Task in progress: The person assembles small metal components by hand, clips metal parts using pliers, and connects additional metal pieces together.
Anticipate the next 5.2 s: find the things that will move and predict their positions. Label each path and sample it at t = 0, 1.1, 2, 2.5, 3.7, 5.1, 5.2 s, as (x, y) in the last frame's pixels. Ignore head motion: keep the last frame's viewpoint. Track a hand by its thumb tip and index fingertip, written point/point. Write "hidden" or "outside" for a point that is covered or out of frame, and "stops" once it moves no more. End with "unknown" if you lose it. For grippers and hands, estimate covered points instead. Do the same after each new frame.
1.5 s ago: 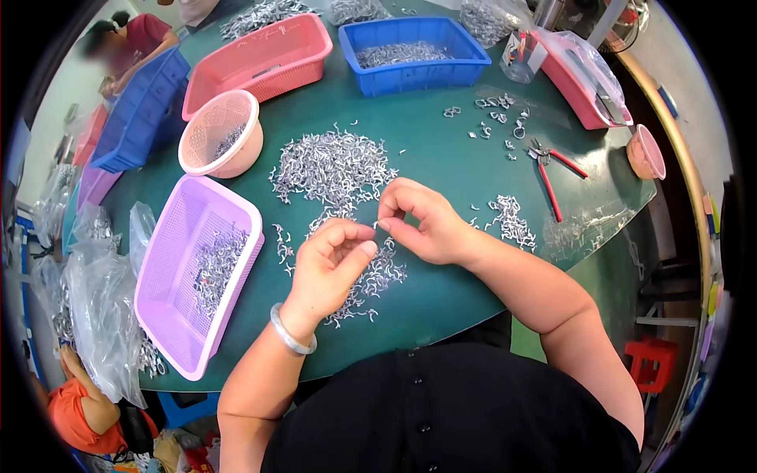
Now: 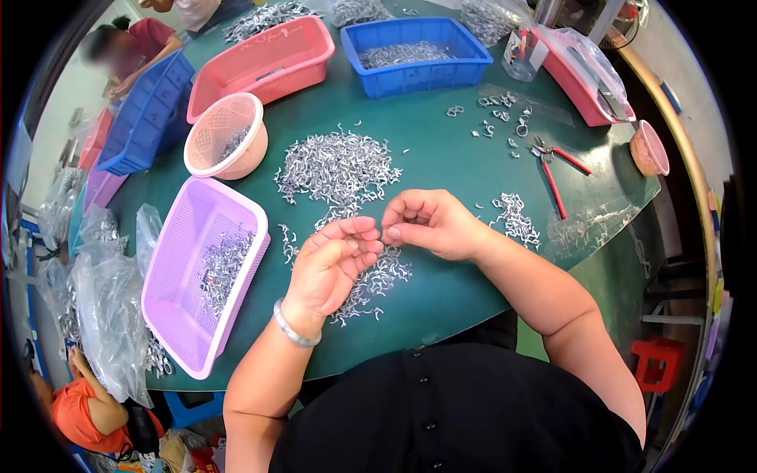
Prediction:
small curved silver metal piece: hidden hidden hidden hidden (381, 236) (340, 232) hidden
left hand: (354, 240)/(366, 224) (373, 243)/(378, 235) (365, 238)/(373, 233) (362, 236)/(364, 231) (376, 245)/(380, 240) (339, 229)/(348, 240) (339, 230)/(348, 243)
right hand: (392, 230)/(387, 228) (390, 236)/(385, 232) (398, 235)/(390, 230) (398, 239)/(397, 239) (390, 238)/(388, 229) (403, 248)/(398, 245) (404, 248)/(399, 246)

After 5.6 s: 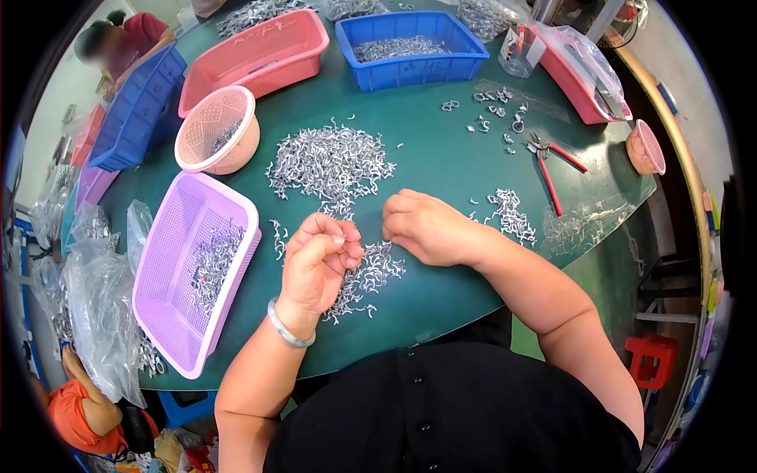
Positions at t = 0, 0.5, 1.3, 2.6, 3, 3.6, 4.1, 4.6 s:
left hand: (336, 238)/(336, 233) (339, 236)/(346, 224) (359, 236)/(371, 238) (349, 230)/(357, 227) (347, 229)/(354, 231) (348, 234)/(362, 232) (359, 235)/(366, 239) (334, 218)/(346, 233)
right hand: (396, 241)/(394, 239) (392, 238)/(391, 236) (385, 235)/(384, 231) (390, 228)/(390, 230) (388, 218)/(378, 217) (386, 222)/(374, 204) (384, 236)/(365, 205) (432, 224)/(435, 220)

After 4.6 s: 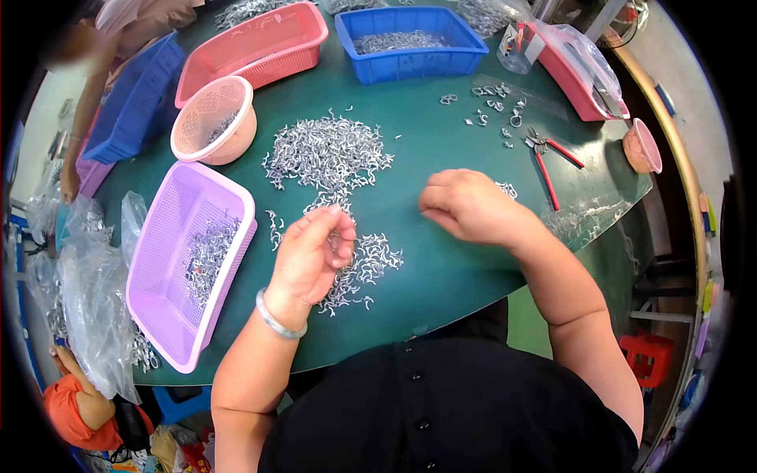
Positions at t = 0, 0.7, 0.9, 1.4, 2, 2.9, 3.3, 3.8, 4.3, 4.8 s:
handful of small silver metal pieces: hidden (330, 243) (334, 248) (347, 261) (346, 248) (340, 240) (343, 251) (352, 258) (352, 259) (346, 252)
left hand: (332, 207)/(344, 223) (334, 209)/(341, 221) (341, 215)/(349, 224) (356, 224)/(367, 236) (347, 220)/(354, 230) (339, 218)/(343, 219) (339, 229)/(347, 221) (361, 228)/(373, 238) (362, 226)/(374, 239) (367, 232)/(375, 235)
right hand: (431, 215)/(433, 211) (391, 241)/(387, 238) (389, 234)/(390, 231) (381, 232)/(384, 225) (388, 234)/(382, 228) (392, 236)/(391, 235) (389, 226)/(388, 229) (387, 229)/(385, 231) (387, 231)/(386, 228) (395, 227)/(387, 222)

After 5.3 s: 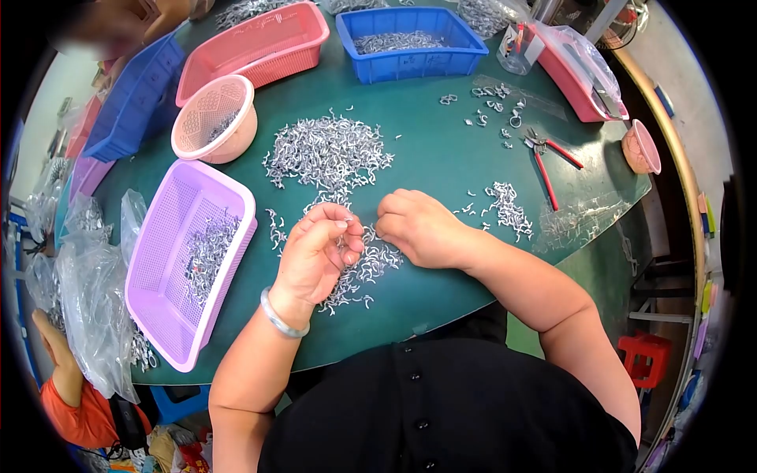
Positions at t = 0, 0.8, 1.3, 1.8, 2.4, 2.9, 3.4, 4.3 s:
small curved silver metal piece: hidden (378, 230) (374, 229) (378, 236) (350, 221) hidden hidden hidden
handful of small silver metal pieces: (341, 242) (346, 252) (357, 263) (350, 253) (341, 242) hidden hidden hidden
left hand: (342, 221)/(347, 219) (354, 222)/(364, 233) (368, 230)/(379, 242) (371, 232)/(378, 234) (339, 225)/(349, 219) (352, 222)/(363, 226) (374, 237)/(377, 235) (348, 216)/(357, 221)

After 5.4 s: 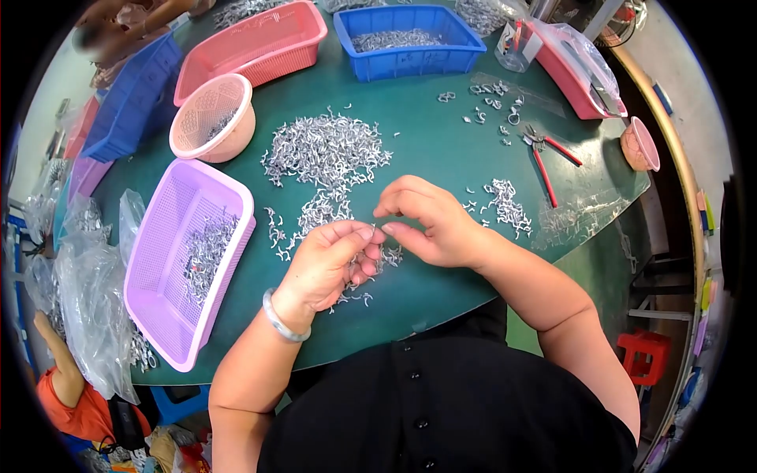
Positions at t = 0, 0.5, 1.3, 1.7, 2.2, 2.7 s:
handful of small silver metal pieces: (356, 257) (356, 256) hidden hidden (347, 244) (355, 253)
left hand: (366, 230)/(381, 237) (364, 228)/(382, 236) (371, 232)/(375, 232) (375, 238)/(377, 233) (346, 224)/(351, 227) (361, 230)/(372, 236)
right hand: (390, 231)/(387, 219) (391, 230)/(387, 225) (391, 233)/(382, 225) (392, 234)/(386, 225) (408, 249)/(404, 247) (402, 234)/(401, 231)

